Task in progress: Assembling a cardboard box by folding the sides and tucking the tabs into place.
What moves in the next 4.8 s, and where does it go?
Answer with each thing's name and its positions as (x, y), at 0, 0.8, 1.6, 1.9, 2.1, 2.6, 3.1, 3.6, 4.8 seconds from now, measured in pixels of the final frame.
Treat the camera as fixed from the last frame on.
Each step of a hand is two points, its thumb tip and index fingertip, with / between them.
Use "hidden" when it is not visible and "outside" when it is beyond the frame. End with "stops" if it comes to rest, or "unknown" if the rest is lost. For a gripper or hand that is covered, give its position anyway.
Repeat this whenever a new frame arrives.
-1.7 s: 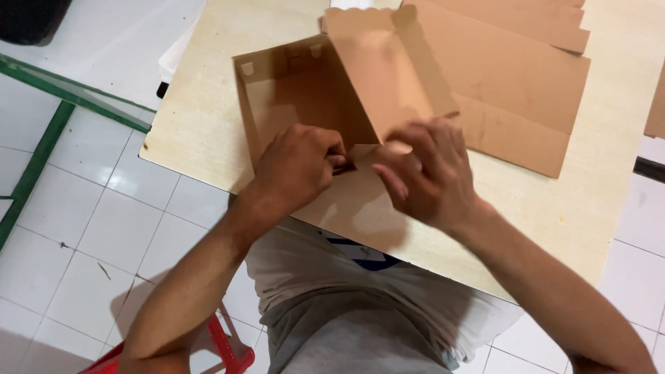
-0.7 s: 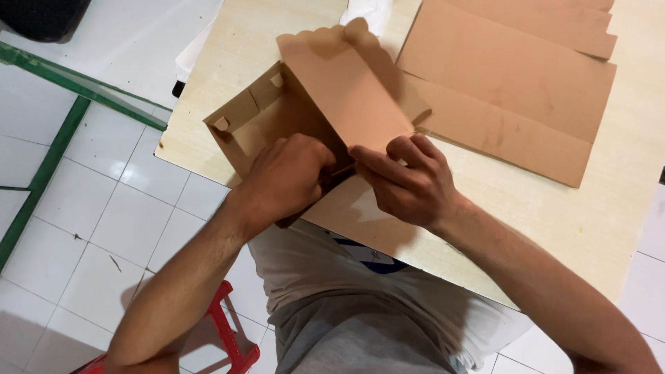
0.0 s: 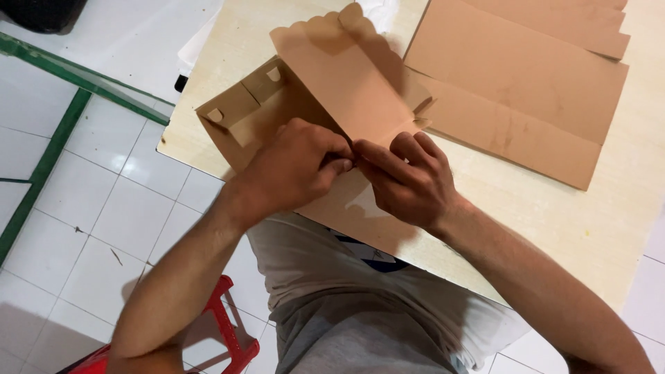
brown cardboard box with scalloped lid: (315, 106) (310, 101) (299, 104) (304, 105) (302, 113) (306, 114) (303, 115) (304, 116) (315, 120)
left hand: (344, 161)/(348, 167) (330, 146)/(322, 156) (330, 159)/(334, 159) (333, 160)/(339, 160) (336, 163)/(341, 162) (336, 163)/(342, 170) (337, 163)/(341, 170) (331, 160)/(342, 172) (344, 169)/(352, 178)
right hand: (370, 153)/(363, 160) (341, 182)/(346, 188) (343, 173)/(338, 182) (345, 174)/(347, 184) (348, 175)/(352, 187) (351, 176)/(359, 194) (351, 179)/(358, 197) (354, 181)/(361, 197) (362, 179)/(361, 187)

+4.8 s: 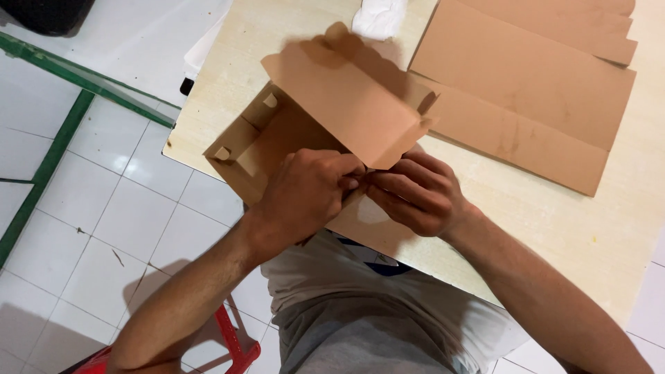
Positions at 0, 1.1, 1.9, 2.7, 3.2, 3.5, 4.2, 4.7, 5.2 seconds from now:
brown cardboard box with scalloped lid: (320, 125) (323, 118) (325, 117) (316, 117) (338, 114) (337, 115) (342, 116) (369, 112) (306, 116)
left hand: (349, 173)/(356, 182) (356, 166)/(341, 183) (345, 163)/(327, 173) (333, 182)/(333, 194) (333, 187)/(331, 196) (334, 186)/(331, 196) (321, 182)/(334, 193) (355, 181)/(353, 188) (336, 194)/(350, 200)
right hand: (368, 184)/(366, 192) (359, 190)/(361, 195) (356, 170)/(356, 188) (360, 165)/(360, 179) (369, 175)/(355, 184) (365, 181)/(363, 191) (431, 239)/(434, 238) (422, 166)/(430, 150) (366, 186)/(364, 163)

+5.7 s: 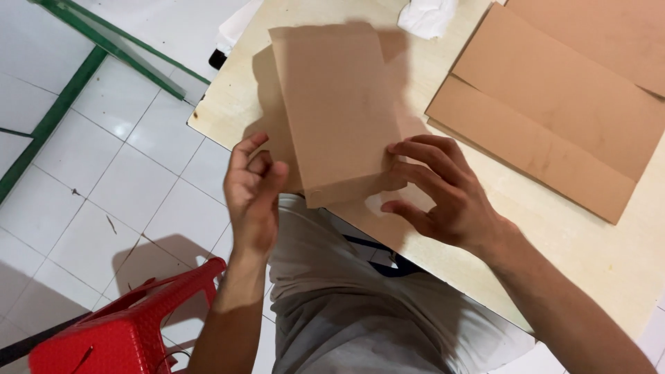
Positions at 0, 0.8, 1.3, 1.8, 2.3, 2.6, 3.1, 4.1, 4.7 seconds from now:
brown cardboard box with scalloped lid: (338, 114) (363, 94) (360, 96) (393, 129) (431, 119) (441, 111) (449, 102) (462, 141) (467, 139)
left hand: (282, 168)/(264, 138) (364, 162)/(337, 135) (288, 84)/(253, 46) (299, 105)/(319, 87) (349, 99)/(360, 66) (373, 91)/(381, 62) (402, 65)/outside (385, 84)/(405, 39) (419, 85)/(432, 50)
right hand: (380, 197)/(385, 172) (379, 180)/(413, 127) (375, 180)/(415, 111) (445, 195)/(460, 99) (562, 83)/(522, 54) (613, 69)/(486, 76) (580, 56)/(554, 45) (469, 41)/outside outside/(446, 31)

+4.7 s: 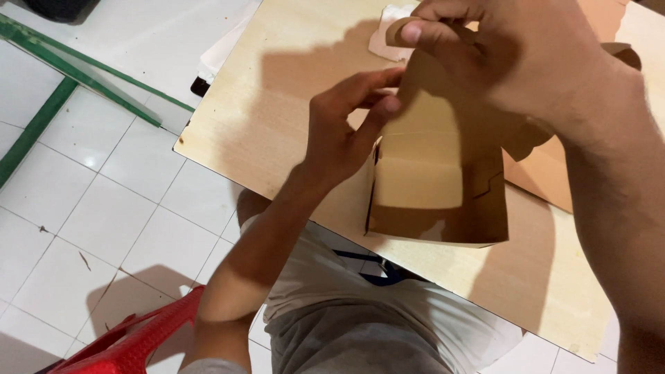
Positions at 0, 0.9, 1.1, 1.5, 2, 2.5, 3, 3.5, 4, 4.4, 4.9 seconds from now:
brown cardboard box with scalloped lid: (442, 145) (450, 153) (454, 156) (466, 167) (445, 153) (426, 161) (402, 164) (406, 169) (413, 171) (412, 146) (407, 138)
left hand: (396, 101)/(404, 71) (409, 105)/(409, 109) (397, 118)/(394, 127) (391, 126)/(379, 134) (375, 127)/(373, 130) (421, 82)/outside (494, 57)/(471, 65) (516, 54)/(470, 69) (503, 92)/(492, 100) (498, 71)/(476, 43) (516, 74)/(471, 49)
right hand: (406, 28)/(414, 54) (448, 79)/(436, 78) (449, 80)/(434, 79) (428, 65)/(419, 83) (565, 88)/(561, 70) (542, 128)/(513, 109) (495, 136)/(475, 106) (478, 140)/(465, 117) (499, 111)/(484, 130) (469, 122)/(469, 138) (450, 141)/(465, 158)

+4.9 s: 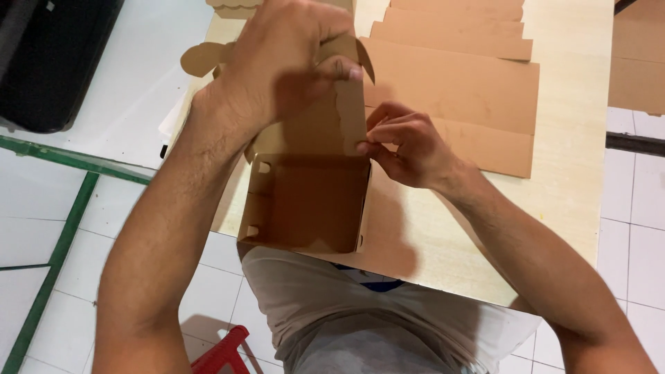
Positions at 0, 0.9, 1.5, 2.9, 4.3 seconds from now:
brown cardboard box with scalloped lid: (309, 156) (311, 160) (314, 152) (285, 163) (282, 160)
left hand: (375, 75)/(324, 69) (387, 142)/(380, 144) (404, 143)/(398, 146) (361, 113)/(368, 116) (369, 114)/(376, 117)
right hand: (356, 146)/(379, 156) (431, 99)/(408, 105) (423, 109)/(396, 117) (377, 135)/(380, 139) (381, 125)/(380, 141)

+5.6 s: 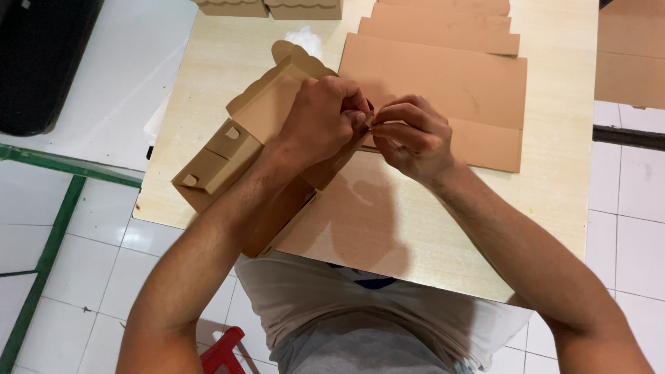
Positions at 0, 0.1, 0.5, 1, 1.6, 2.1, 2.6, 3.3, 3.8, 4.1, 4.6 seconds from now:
brown cardboard box with scalloped lid: (273, 156) (274, 155) (274, 155) (273, 159) (270, 161) (264, 164) (262, 164) (268, 160) (265, 156) (262, 148) (270, 129)
left hand: (365, 112)/(370, 114) (366, 114)/(370, 117) (363, 114)/(367, 117) (366, 120)/(371, 122) (364, 120)/(367, 127) (360, 138)/(349, 152) (357, 140)/(352, 152) (362, 136)/(361, 140) (355, 165)/(357, 163) (334, 166)/(340, 172) (320, 170)/(333, 181)
right hand: (376, 123)/(373, 137) (376, 123)/(373, 137) (373, 121)/(372, 130) (376, 125)/(369, 129) (370, 123)/(372, 132) (361, 141)/(363, 150) (361, 152)/(355, 152) (368, 139)/(365, 149) (365, 150)/(369, 152) (360, 165)/(362, 158) (379, 148)/(391, 118)

